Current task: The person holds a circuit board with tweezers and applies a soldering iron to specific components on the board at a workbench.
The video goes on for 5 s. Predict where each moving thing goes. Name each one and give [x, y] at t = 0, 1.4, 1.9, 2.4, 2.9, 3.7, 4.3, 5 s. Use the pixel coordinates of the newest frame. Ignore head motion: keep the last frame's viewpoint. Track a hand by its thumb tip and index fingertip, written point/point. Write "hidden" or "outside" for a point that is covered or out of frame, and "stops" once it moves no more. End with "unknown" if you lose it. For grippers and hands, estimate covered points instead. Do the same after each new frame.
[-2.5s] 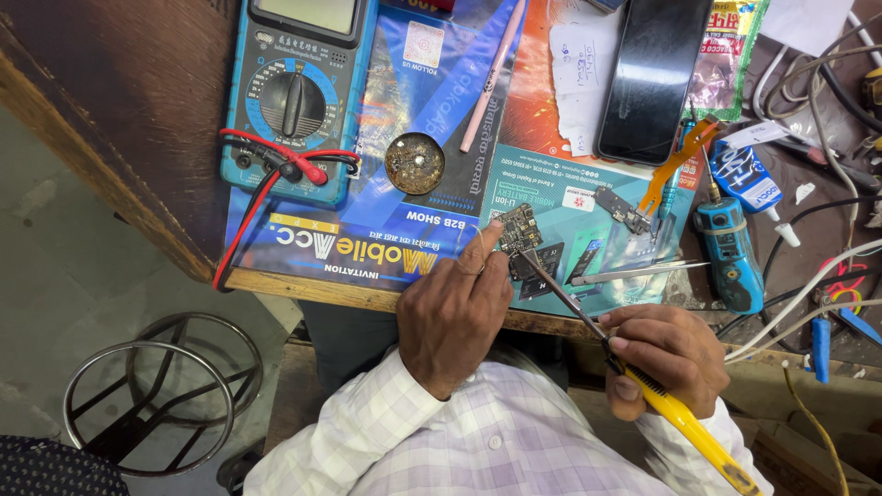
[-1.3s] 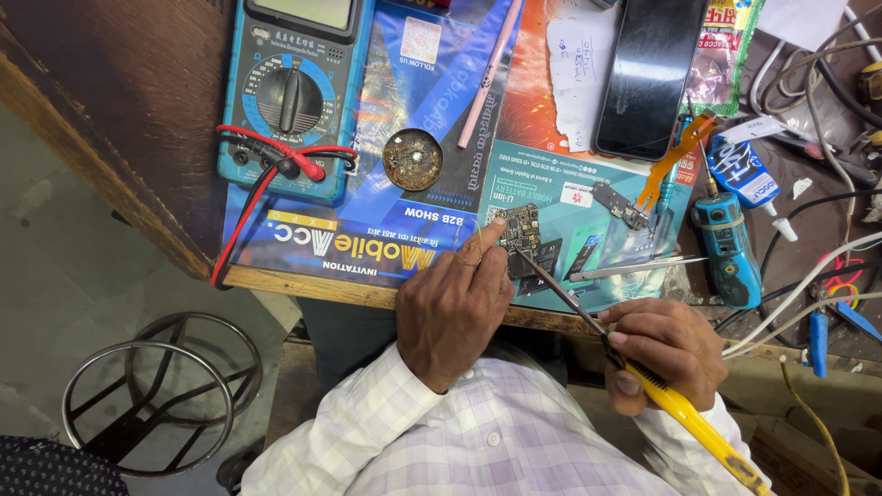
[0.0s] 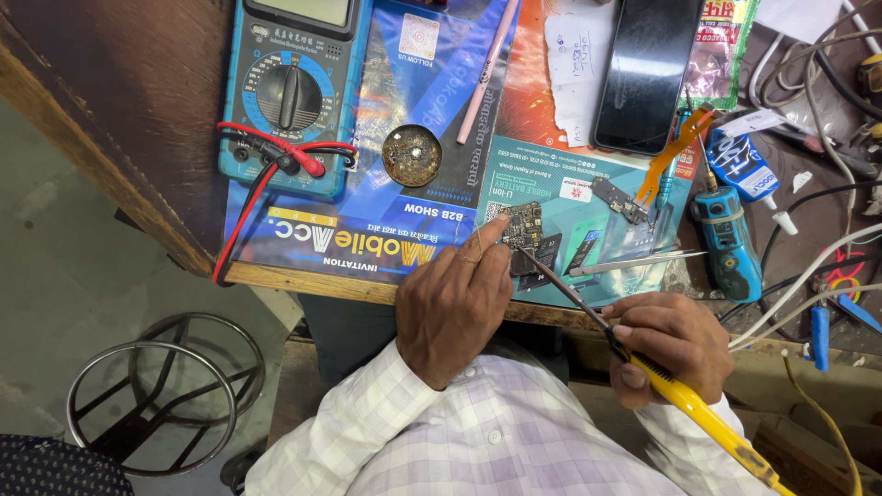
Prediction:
yellow soldering iron: [655, 376] [664, 381] [706, 373] [712, 349] [683, 361] [660, 362] [664, 358] [701, 373]
thin curled solder wire: [470, 255] [469, 254] [427, 268] [464, 250] [469, 250] [461, 249] [459, 257] [411, 255]
left hand: [497, 263]/[497, 254] [503, 263]/[497, 257] [473, 266]/[473, 252] [495, 266]/[498, 246] [495, 269]/[497, 244] [491, 265]/[492, 248] [488, 268]/[492, 250] [475, 249]/[466, 238]
right hand: [628, 348]/[634, 326] [619, 354]/[629, 329] [693, 376]/[707, 331] [693, 340]/[708, 307] [652, 355]/[663, 325] [629, 350]/[647, 316] [634, 342]/[650, 314] [691, 391]/[704, 336]

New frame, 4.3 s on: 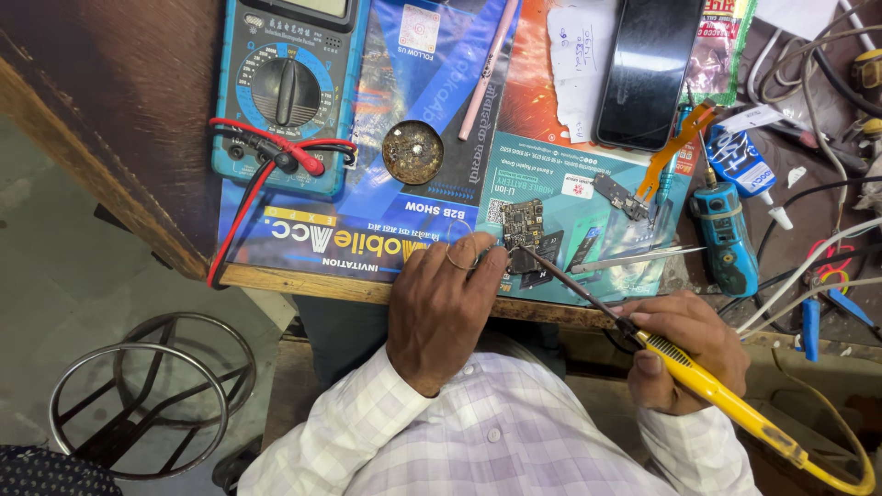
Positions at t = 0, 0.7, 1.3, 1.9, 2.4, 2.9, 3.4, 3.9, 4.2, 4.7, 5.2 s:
yellow soldering iron: [670, 355] [709, 370] [578, 264] [565, 256] [614, 260] [620, 264] [744, 358] [698, 383] [683, 380] [676, 391] [665, 391]
thin curled solder wire: [463, 258] [415, 256] [328, 197] [342, 172] [365, 161] [372, 147] [461, 258] [484, 274] stops
left hand: [493, 268]/[496, 250] [480, 249]/[472, 239] [377, 203]/[370, 184] [377, 202]/[375, 185] [389, 204]/[391, 188] [397, 195]/[395, 181] [517, 262]/[515, 254] [519, 282]/[515, 288] stops
right hand: [641, 340]/[655, 311] [700, 388]/[711, 332] [552, 258]/[567, 227] [528, 252]/[542, 225] [581, 253]/[592, 226] [590, 253]/[601, 225] [733, 351]/[729, 308] [672, 385]/[677, 344] [651, 371]/[668, 338] [640, 379]/[661, 349] [630, 373]/[654, 347]

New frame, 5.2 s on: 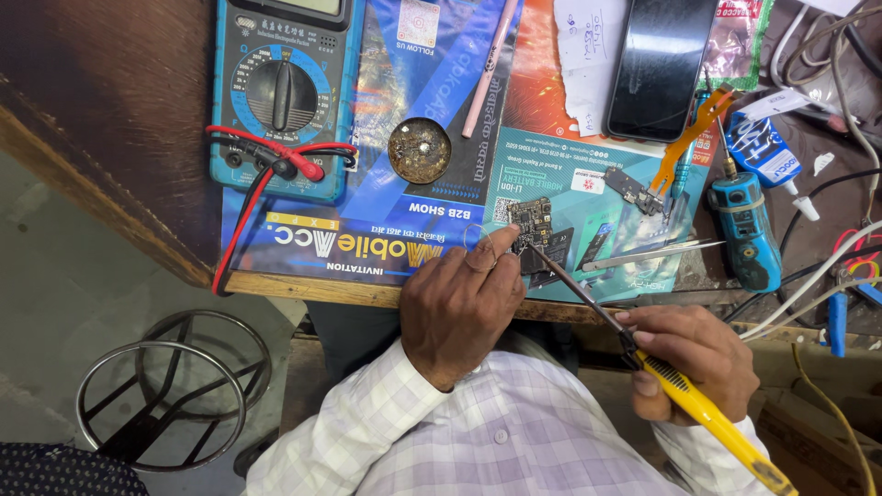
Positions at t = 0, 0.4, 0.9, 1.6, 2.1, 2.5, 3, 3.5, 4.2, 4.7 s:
yellow soldering iron: [666, 378] [659, 383] [661, 380] [663, 378] [664, 372] [660, 375] [661, 375] [692, 372] [573, 323] [576, 258]
small dark circuit board: [532, 231] [532, 231] [532, 231] [532, 231] [532, 231] [532, 231] [532, 231] [534, 236] [525, 242] [513, 240]
thin curled solder wire: [481, 259] [479, 259] [482, 261] [483, 261] [483, 261] [481, 260] [480, 258] [477, 256] [442, 280] [448, 287]
left hand: [511, 271]/[505, 269] [510, 271]/[504, 266] [508, 268]/[503, 269] [510, 264]/[506, 262] [506, 263]/[509, 252] [506, 267]/[508, 257] [506, 270]/[506, 258] [504, 269]/[502, 268] [486, 276]/[480, 269] [493, 281]/[488, 275]
right hand: [629, 359]/[656, 331] [624, 363]/[647, 337] [629, 365]/[653, 336] [628, 359]/[652, 331] [630, 357]/[656, 330] [628, 359]/[652, 332] [626, 355]/[652, 329] [646, 364]/[662, 331] [550, 309]/[541, 293] [548, 269]/[552, 231]

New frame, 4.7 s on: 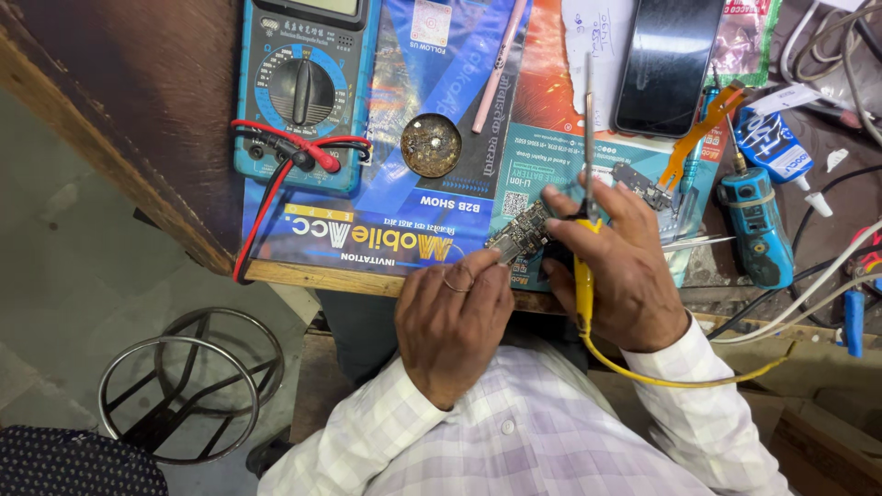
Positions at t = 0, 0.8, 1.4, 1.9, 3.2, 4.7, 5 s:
yellow soldering iron: [584, 251] [601, 270] [626, 297] [673, 352] [670, 362] [671, 351] [671, 352]
small dark circuit board: [522, 233] [528, 253] stops
thin curled solder wire: [459, 278] [454, 285] [469, 277] [468, 273] [475, 270] [465, 278] [466, 276]
right hand: [556, 262]/[560, 224] [547, 278]/[566, 244] [565, 286]/[594, 274] [635, 319]/[646, 287] [636, 360]/[647, 323] [639, 352]/[647, 318] [638, 350]/[648, 316]

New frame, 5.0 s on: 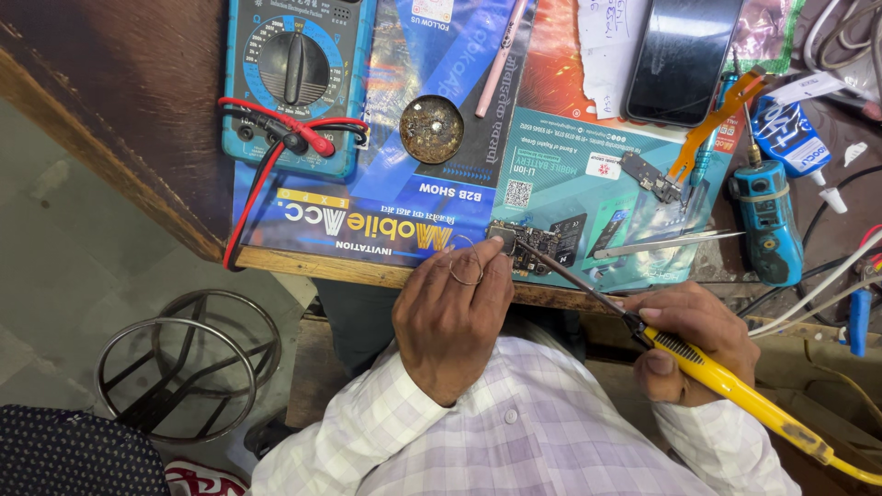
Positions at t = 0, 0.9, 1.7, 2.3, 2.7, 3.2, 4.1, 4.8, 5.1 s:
yellow soldering iron: [677, 350] [678, 350] [675, 352] [677, 347] [677, 353] [678, 349] [679, 351] [728, 356] [688, 338]
thin curled solder wire: [466, 267] [465, 267] [466, 268] [466, 265] [465, 266] [465, 265] [462, 263] [430, 268] [410, 268]
left hand: [502, 263]/[498, 254] [500, 266]/[498, 260] [503, 268]/[499, 261] [503, 266]/[499, 259] [504, 268]/[499, 260] [501, 266]/[498, 257] [501, 267]/[499, 255] [489, 264]/[479, 257] [473, 259]/[465, 244]
right hand: [642, 347]/[654, 312] [642, 349]/[652, 312] [641, 350]/[657, 313] [643, 343]/[654, 307] [639, 347]/[658, 309] [640, 344]/[661, 307] [639, 345]/[660, 308] [704, 364]/[706, 311] [676, 329]/[701, 294]

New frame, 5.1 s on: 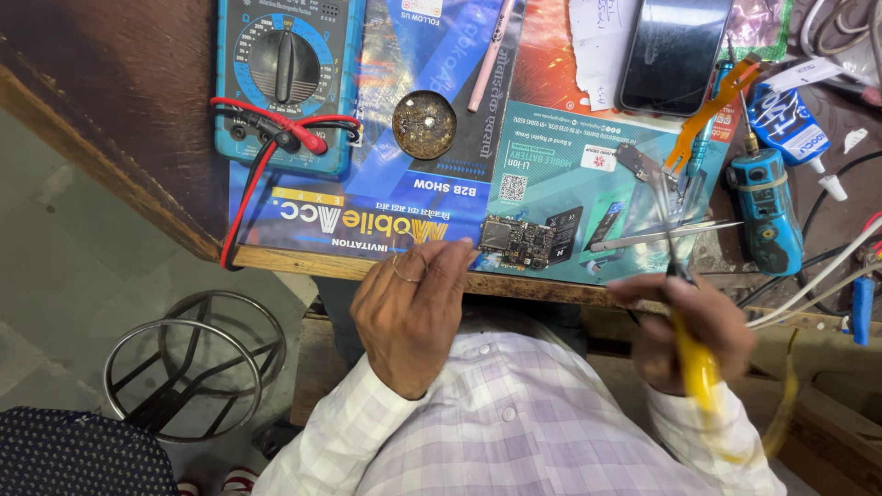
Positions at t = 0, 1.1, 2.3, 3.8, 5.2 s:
yellow soldering iron: [689, 331] [606, 298] [614, 230] [681, 387] [664, 379]
small dark circuit board: [515, 242] [519, 233] [534, 222] [543, 223] [542, 223]
thin curled solder wire: [408, 266] [471, 280] [473, 265] [485, 256] [484, 252]
left hand: [471, 255]/[462, 240] [497, 293]/[513, 262] [524, 267]/[522, 257] [532, 251]/[526, 243] [531, 249]/[527, 242]
right hand: [677, 322]/[702, 286] [548, 284]/[577, 277] [581, 222]/[581, 199] [654, 365]/[674, 339] [633, 361]/[666, 334]

